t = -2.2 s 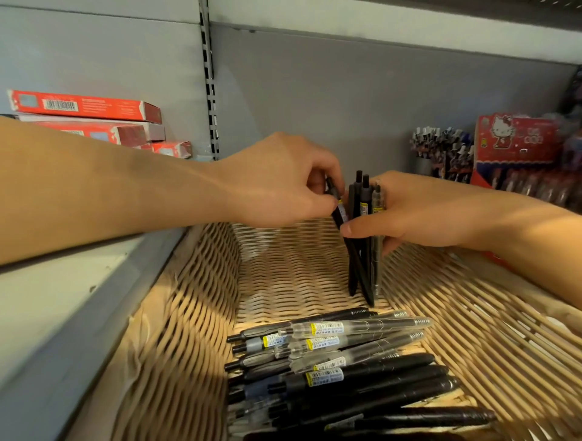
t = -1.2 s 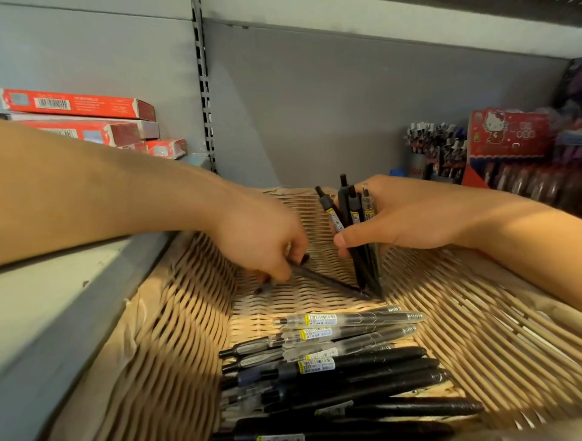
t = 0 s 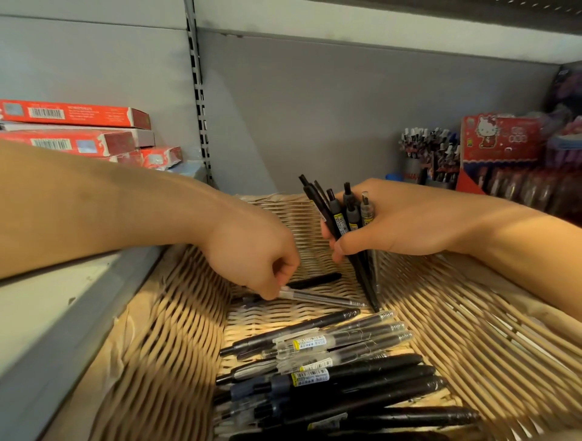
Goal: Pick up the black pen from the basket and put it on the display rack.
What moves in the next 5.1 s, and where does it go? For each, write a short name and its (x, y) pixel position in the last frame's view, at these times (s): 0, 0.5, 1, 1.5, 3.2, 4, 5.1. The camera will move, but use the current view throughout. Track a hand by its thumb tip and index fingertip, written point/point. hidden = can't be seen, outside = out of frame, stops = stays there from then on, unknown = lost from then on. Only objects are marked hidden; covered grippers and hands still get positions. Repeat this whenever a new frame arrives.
bunch of black and clear pens: (355, 238) (353, 230) (357, 238) (356, 244) (352, 244) (362, 224) hidden
clear pen with label: (314, 297) (328, 242) (339, 240) hidden hidden hidden hidden
black pen with blue-grey clip: (296, 286) (296, 286) (296, 286) (313, 270) (332, 244) hidden hidden
black pen with grey clip: (291, 333) (291, 333) (291, 333) (291, 333) (326, 285) (347, 220) hidden
left hand: (281, 295)/(277, 292) (338, 219)/(329, 207) (321, 255)/(317, 242) (292, 272)/(297, 260) (297, 283)/(286, 276) (335, 188)/(336, 169) unknown
right hand: (330, 252)/(330, 246) (316, 240)/(320, 224) (321, 244)/(323, 231) (327, 251)/(330, 243) (327, 250)/(326, 242) (329, 223)/(324, 215) unknown

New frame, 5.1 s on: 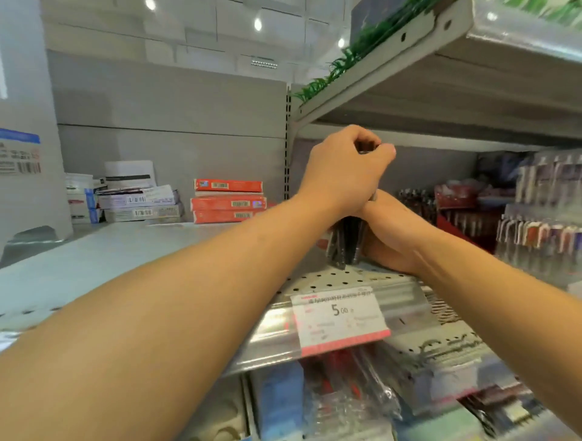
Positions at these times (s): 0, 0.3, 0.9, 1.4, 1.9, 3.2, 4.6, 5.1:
bunch of black and clear pens: (350, 223) (396, 217) hidden hidden hidden hidden hidden hidden
left hand: (388, 143)/(384, 149) (400, 132)/(366, 105) unknown
right hand: (327, 209)/(311, 196) (354, 208)/(336, 197) unknown

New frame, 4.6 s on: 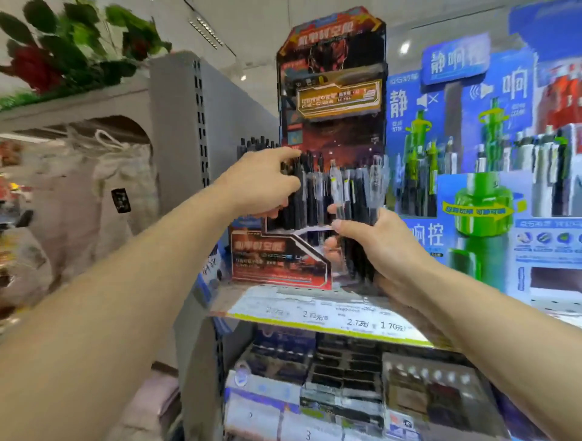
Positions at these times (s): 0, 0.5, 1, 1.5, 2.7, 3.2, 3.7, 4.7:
bunch of black and clear pens: (359, 218) (322, 182) (336, 190) (332, 190) (350, 195) (347, 195) (338, 198) (338, 193)
clear retractable pen: hidden (225, 172) (237, 187) (254, 201) hidden (254, 198) stops
black retractable pen: hidden hidden hidden hidden (269, 180) (274, 193) (279, 194) (279, 194)
left hand: (291, 174)/(302, 145) (254, 145)/(256, 131) (278, 161)/(274, 132) (281, 169)/(286, 156) (287, 151)/(288, 119) (284, 159)/(293, 149) (273, 169)/(292, 147) (253, 107)/(245, 109)
right hand: (329, 221)/(326, 211) (297, 185)/(292, 176) (310, 188)/(304, 180) (306, 188)/(300, 175) (325, 186)/(320, 186) (323, 187)/(317, 183) (317, 197)/(310, 188) (319, 184)/(309, 190)

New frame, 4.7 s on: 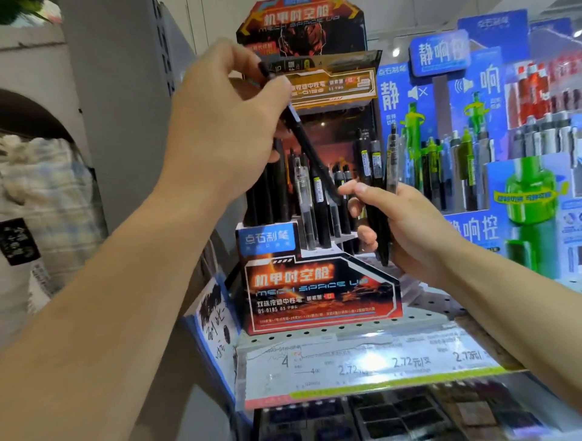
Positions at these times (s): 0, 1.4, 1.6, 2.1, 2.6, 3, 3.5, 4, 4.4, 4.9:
bunch of black and clear pens: (378, 193) (373, 199) (372, 191) (395, 191) (376, 188) (380, 198) (379, 202) (391, 201) (493, 208) (476, 163)
black retractable pen: (301, 134) (305, 201) (305, 200) hidden hidden hidden hidden hidden hidden hidden
black retractable pen: hidden hidden hidden (341, 174) (298, 181) (327, 188) (328, 190) (326, 196) hidden hidden
black retractable pen: hidden hidden hidden hidden hidden hidden hidden hidden (460, 209) (397, 172)
left hand: (284, 71)/(272, 74) (297, 167)/(309, 141) (302, 173)/(310, 130) (352, 134)/(346, 135) (287, 131)/(278, 105) (334, 150)/(326, 103) (317, 181)/(323, 130) (314, 184)/(319, 118) (455, 169)/(427, 144) (392, 112)/(379, 79)
right hand: (350, 184)/(337, 193) (346, 198)/(336, 200) (346, 191)/(347, 198) (352, 197)/(343, 179) (352, 182)/(334, 177) (355, 193)/(364, 203) (354, 198)/(345, 203) (368, 201)/(350, 203) (452, 208)/(450, 243) (453, 164)/(432, 166)

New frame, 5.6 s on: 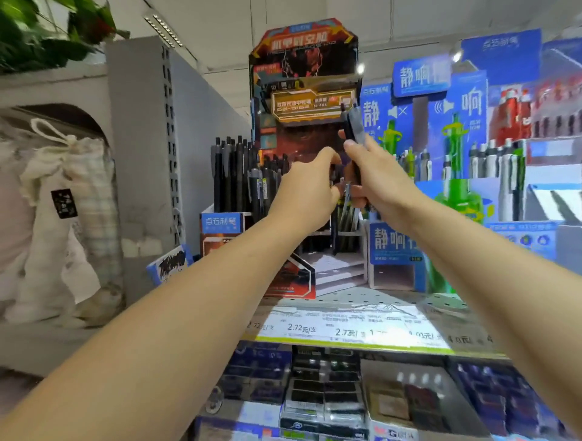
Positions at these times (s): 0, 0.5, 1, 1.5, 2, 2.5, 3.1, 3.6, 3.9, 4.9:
bunch of black and clear pens: (356, 150) (366, 171) (368, 160) (372, 159) (374, 155) (377, 156) (368, 160) hidden hidden hidden
black retractable pen: (334, 211) (334, 213) (335, 212) (335, 211) (337, 211) (340, 218) (348, 220) hidden hidden hidden
black retractable pen: hidden hidden hidden hidden hidden hidden hidden (351, 166) (324, 202) (332, 212)
clear retractable pen: hidden hidden hidden hidden hidden hidden hidden (365, 162) (380, 151) (379, 157)
left hand: (340, 182)/(339, 161) (335, 189)/(333, 164) (335, 189)/(338, 164) (336, 188)/(339, 156) (342, 190)/(343, 154) (343, 198)/(340, 165) (350, 212)/(351, 173) (336, 126)/(336, 121) (326, 160)/(326, 146) (333, 174)/(334, 175)
right hand: (346, 139)/(340, 156) (357, 136)/(348, 148) (358, 139)/(341, 144) (363, 137)/(348, 138) (364, 137)/(351, 142) (368, 138)/(375, 124) (354, 157)/(350, 145) (343, 164)/(332, 165) (361, 152)/(346, 143) (369, 137)/(357, 124)

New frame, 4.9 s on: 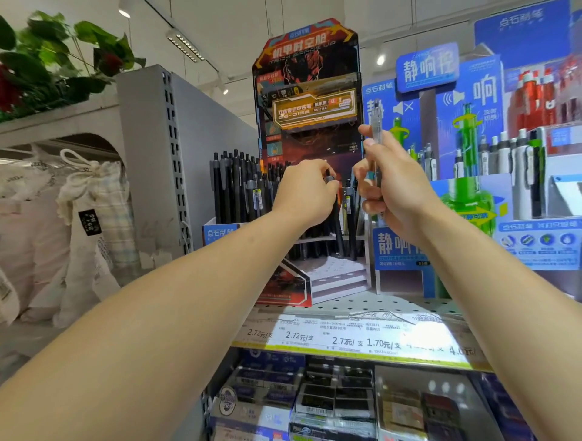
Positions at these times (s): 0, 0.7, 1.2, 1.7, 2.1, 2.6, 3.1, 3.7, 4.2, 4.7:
clear retractable pen: (376, 159) (365, 167) (367, 162) (366, 160) (362, 168) (339, 187) (322, 200) (327, 218) hidden hidden
left hand: (334, 178)/(336, 179) (338, 180)/(339, 164) (344, 180)/(342, 158) (339, 196)/(336, 170) (345, 213)/(343, 176) (336, 159)/(333, 146) (327, 188)/(321, 154) (327, 191)/(328, 173) (334, 224)/(331, 178) (370, 210)/(370, 176)
right hand: (364, 140)/(351, 127) (357, 152)/(339, 133) (359, 152)/(342, 142) (359, 144)/(342, 135) (355, 155)/(343, 141) (327, 183)/(337, 172) (337, 194)/(321, 168) (335, 191)/(324, 172) (349, 199)/(331, 175) (459, 287)/(454, 219)

